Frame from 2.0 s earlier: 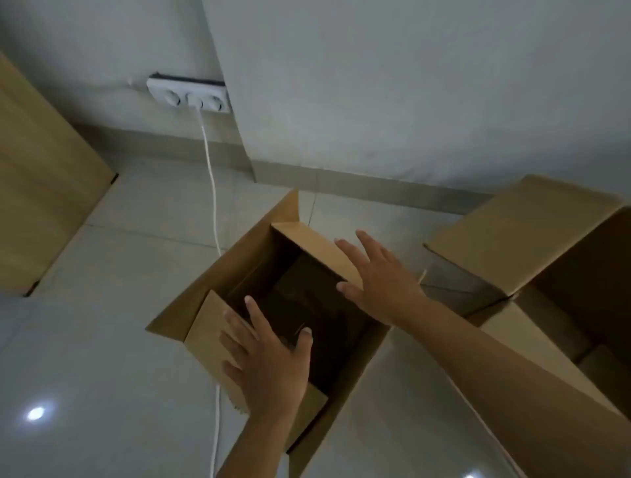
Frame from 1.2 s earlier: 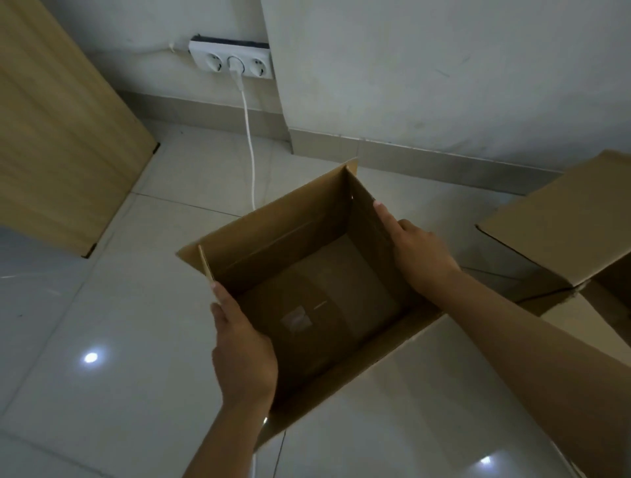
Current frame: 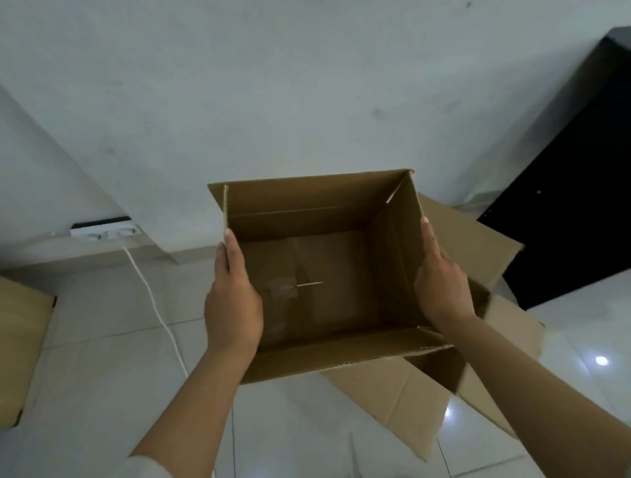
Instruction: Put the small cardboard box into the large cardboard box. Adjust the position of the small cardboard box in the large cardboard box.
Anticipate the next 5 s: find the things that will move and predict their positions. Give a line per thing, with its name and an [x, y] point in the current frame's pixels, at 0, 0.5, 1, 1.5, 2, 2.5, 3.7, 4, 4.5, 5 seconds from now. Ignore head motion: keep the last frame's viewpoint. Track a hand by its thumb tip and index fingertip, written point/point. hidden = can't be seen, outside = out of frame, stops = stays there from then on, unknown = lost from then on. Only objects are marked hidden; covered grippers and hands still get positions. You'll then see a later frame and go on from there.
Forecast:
small cardboard box: [323, 274] [455, 276] [453, 287] [426, 314] [412, 318] [412, 318] [412, 318] [412, 318] [411, 313] [405, 302]
large cardboard box: [454, 355] [454, 355] [454, 355] [454, 355] [454, 355] [454, 355] [454, 355] [454, 355] [434, 295] [427, 288]
left hand: [239, 280]/[222, 226] [376, 261]/[380, 215] [397, 257]/[406, 225] [379, 286]/[394, 259] [378, 300]/[383, 273] [374, 294]/[355, 269] [369, 304]/[360, 280] [368, 304]/[367, 279] [342, 294]/[345, 273] [331, 329]/[329, 301]
right hand: [424, 266]/[428, 214] [540, 292]/[556, 253] [517, 322]/[535, 292] [475, 344]/[491, 322] [453, 345]/[481, 334] [461, 342]/[481, 331] [442, 342]/[456, 339] [443, 343]/[460, 331] [456, 342]/[475, 328] [463, 314]/[467, 290]

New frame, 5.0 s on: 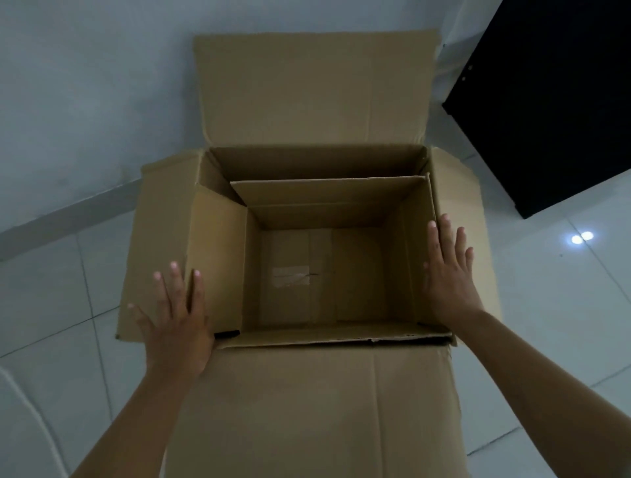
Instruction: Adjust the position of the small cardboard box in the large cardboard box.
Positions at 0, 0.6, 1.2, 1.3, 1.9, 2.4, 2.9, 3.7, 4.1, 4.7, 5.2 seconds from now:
small cardboard box: [325, 262] [319, 241] [326, 223] [331, 220] [366, 203] [366, 203] [366, 203] [366, 203] [366, 203] [359, 202] [358, 206]
large cardboard box: [320, 254] [329, 259] [342, 241] [347, 230] [391, 212] [402, 229] [479, 273] [397, 223] [377, 201] [374, 185] [377, 200]
left hand: [198, 339]/[191, 290] [238, 296]/[190, 271] [251, 275]/[200, 251] [262, 271]/[211, 247] [279, 249]/[234, 223] [224, 278]/[194, 303] [241, 268]/[169, 283] [245, 196]/[181, 164] [249, 133]/[200, 113] [215, 119]/[189, 101] [228, 140]/[199, 108]
right hand: [431, 264]/[435, 218] [416, 191]/[417, 151] [421, 177]/[427, 136] [425, 171]/[436, 130] [448, 174]/[471, 130] [475, 180]/[533, 159] [501, 180]/[576, 133] [540, 146]/outside [534, 129]/[606, 81] [523, 131]/[590, 81] [504, 152]/[545, 104]

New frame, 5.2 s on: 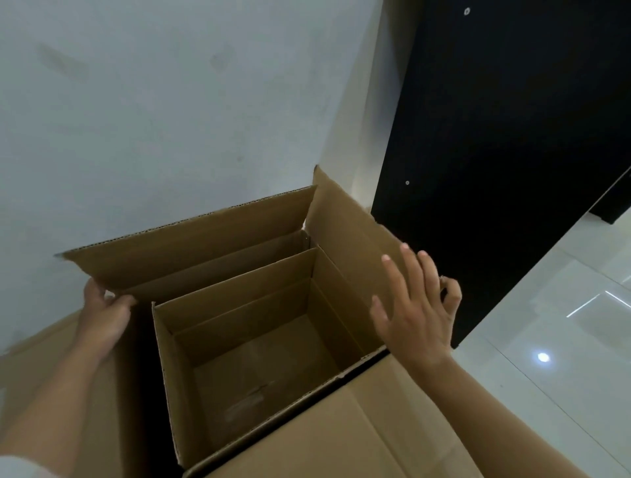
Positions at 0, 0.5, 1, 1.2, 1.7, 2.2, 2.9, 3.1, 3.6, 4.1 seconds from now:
small cardboard box: [261, 355] [283, 341] [330, 304] [339, 298] [337, 299] [339, 297] [343, 287] [350, 276] [358, 255] [358, 256]
large cardboard box: [248, 350] [271, 336] [318, 301] [328, 294] [329, 295] [329, 295] [333, 293] [339, 280] [348, 260] [350, 260]
left hand: [132, 296]/[108, 268] [171, 280]/[139, 252] [221, 257]/[180, 233] [235, 249]/[193, 226] [240, 248]/[192, 227] [238, 241]/[198, 221] [255, 324]/[226, 307] [260, 306]/[234, 291] [277, 278]/[251, 262] [286, 296]/[263, 273]
right hand: [380, 291]/[394, 254] [401, 277]/[406, 244] [439, 247]/[438, 220] [449, 242]/[450, 216] [421, 283]/[424, 254] [391, 317]/[390, 299] [391, 313]/[390, 285] [399, 300]/[395, 270] [404, 277]/[400, 249] [394, 286]/[391, 258]

